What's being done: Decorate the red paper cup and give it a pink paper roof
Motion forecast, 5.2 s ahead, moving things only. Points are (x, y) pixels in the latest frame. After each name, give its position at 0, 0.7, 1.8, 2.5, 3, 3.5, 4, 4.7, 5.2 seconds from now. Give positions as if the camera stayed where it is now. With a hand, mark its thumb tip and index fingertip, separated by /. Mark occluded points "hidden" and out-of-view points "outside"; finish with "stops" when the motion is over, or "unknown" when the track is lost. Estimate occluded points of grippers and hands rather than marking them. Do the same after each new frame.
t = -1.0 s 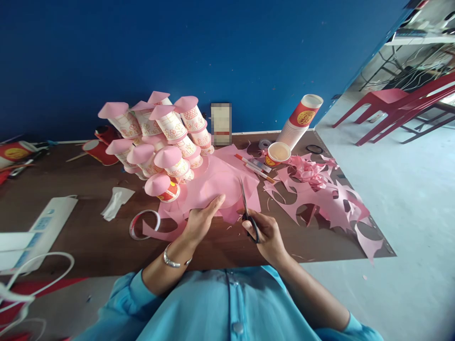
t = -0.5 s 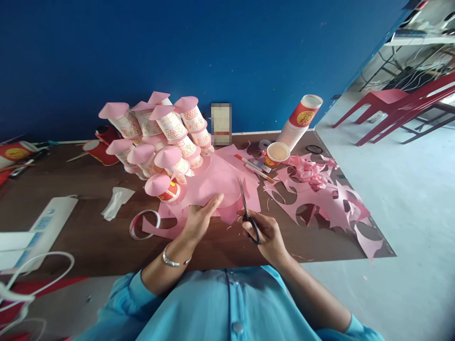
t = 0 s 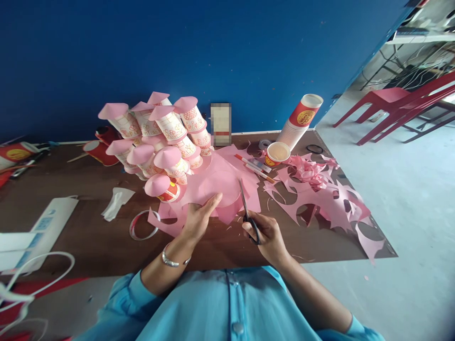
black-handled scissors: (247, 214) (247, 216) (248, 217) (248, 218) (248, 219) (249, 220) (250, 220) (251, 222) (252, 225)
pink paper circle: (219, 190) (220, 192) hidden (220, 192) (219, 195) (220, 196) (221, 199) stops
right hand: (241, 221)/(239, 227) (242, 223)/(247, 234) (244, 224)/(249, 236) (243, 226)/(249, 236) (242, 228)/(248, 237) (244, 228)/(252, 240) (245, 228)/(257, 240) (246, 232)/(259, 244) (250, 234)/(261, 248)

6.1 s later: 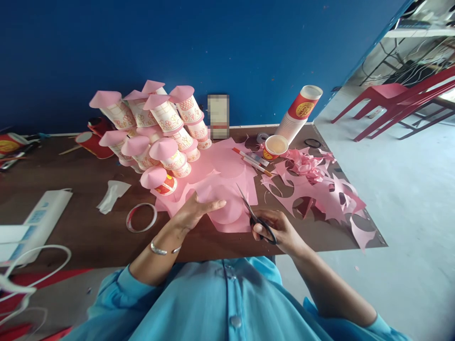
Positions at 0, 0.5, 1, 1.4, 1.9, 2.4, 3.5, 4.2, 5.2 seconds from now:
left hand: (226, 200)/(224, 181) (228, 203)/(226, 178) (228, 202)/(223, 176) (227, 202)/(224, 176) (227, 203)/(227, 177) (225, 205)/(227, 175) (220, 203)/(225, 176) (220, 204)/(228, 180) (225, 196)/(223, 196)
right hand: (252, 225)/(257, 235) (250, 226)/(252, 230) (250, 225)/(255, 233) (251, 223)/(257, 236) (253, 224)/(259, 237) (252, 226)/(259, 236) (252, 227)/(262, 238) (251, 227)/(263, 237) (247, 232)/(255, 237)

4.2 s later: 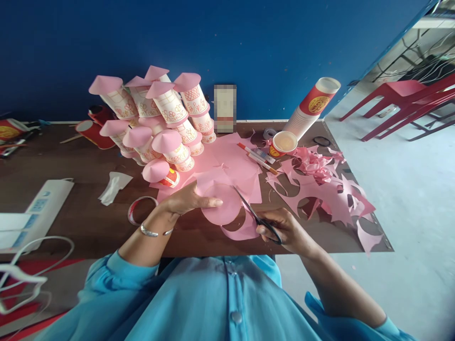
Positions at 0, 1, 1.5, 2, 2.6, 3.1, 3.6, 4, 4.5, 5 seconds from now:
left hand: (224, 201)/(233, 177) (230, 193)/(227, 193) (232, 195)/(229, 197) (233, 197)/(229, 196) (233, 197)/(228, 195) (232, 199)/(230, 193) (230, 200)/(228, 196) (228, 197)/(225, 194) (224, 188)/(221, 190) (224, 189)/(222, 191)
right hand: (256, 227)/(267, 237) (252, 233)/(259, 237) (252, 231)/(251, 233) (252, 229)/(260, 237) (254, 233)/(268, 240) (256, 234)/(269, 241) (257, 234)/(272, 240) (257, 232)/(272, 240) (248, 232)/(265, 241) (246, 231)/(263, 239)

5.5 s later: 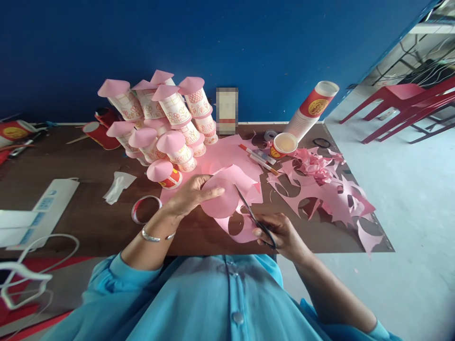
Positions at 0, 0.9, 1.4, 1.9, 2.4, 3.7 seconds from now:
left hand: (226, 190)/(226, 189) (227, 196)/(229, 195) (228, 197)/(218, 200) (229, 198)/(216, 199) (227, 199)/(227, 199) (223, 187)/(228, 182)

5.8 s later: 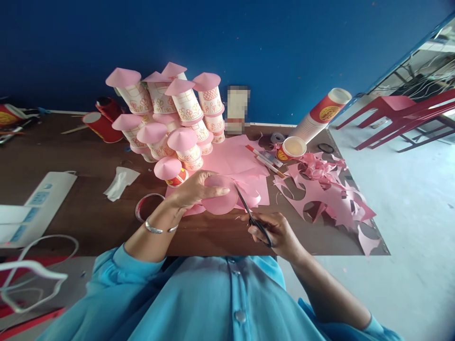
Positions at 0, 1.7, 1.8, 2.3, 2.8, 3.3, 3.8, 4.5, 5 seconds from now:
black-handled scissors: (250, 214) (248, 216) (248, 216) (249, 216) (250, 218) (251, 218) (251, 219) (267, 209) (249, 173)
pink paper circle: (220, 194) (218, 194) (218, 194) (219, 195) (221, 196) (222, 196) (223, 198) (215, 189) (203, 195)
right hand: (244, 227)/(239, 224) (242, 229)/(238, 225) (242, 229)/(238, 225) (243, 230)/(239, 226) (243, 232)/(239, 226) (243, 233)/(243, 232) (243, 230)/(257, 241) (262, 211)/(259, 195) (250, 182)/(248, 174)

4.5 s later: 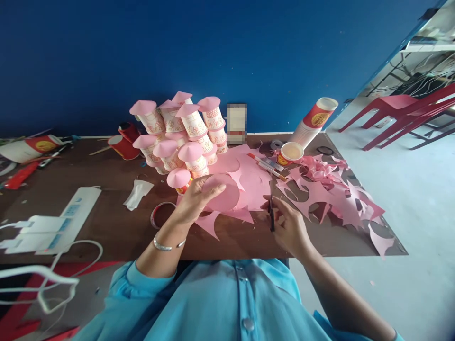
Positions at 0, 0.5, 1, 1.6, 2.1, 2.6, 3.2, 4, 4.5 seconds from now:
black-handled scissors: (272, 210) (252, 178) (226, 188) (226, 190) (234, 200) (342, 174) (275, 172) (334, 174) (246, 194)
pink paper circle: (221, 192) (210, 197) (170, 220) (173, 225) (162, 228) (224, 189) (226, 187) (220, 188) (220, 190)
pink paper offcut: (224, 217) (224, 217) (224, 218) (225, 218) (222, 231) (300, 198) (310, 216) stops
left hand: (228, 185)/(229, 185) (209, 196)/(207, 191) (167, 221)/(166, 216) (170, 227)/(170, 218) (161, 230)/(160, 222) (228, 190)/(220, 190) (228, 181)/(223, 181) (224, 183)/(220, 179) (223, 182)/(221, 179)
right hand: (266, 213)/(262, 198) (254, 186)/(252, 180) (234, 191)/(225, 184) (233, 191)/(225, 186) (247, 199)/(237, 196) (348, 180)/(339, 169) (272, 183)/(273, 171) (321, 180)/(328, 172) (238, 201)/(234, 190)

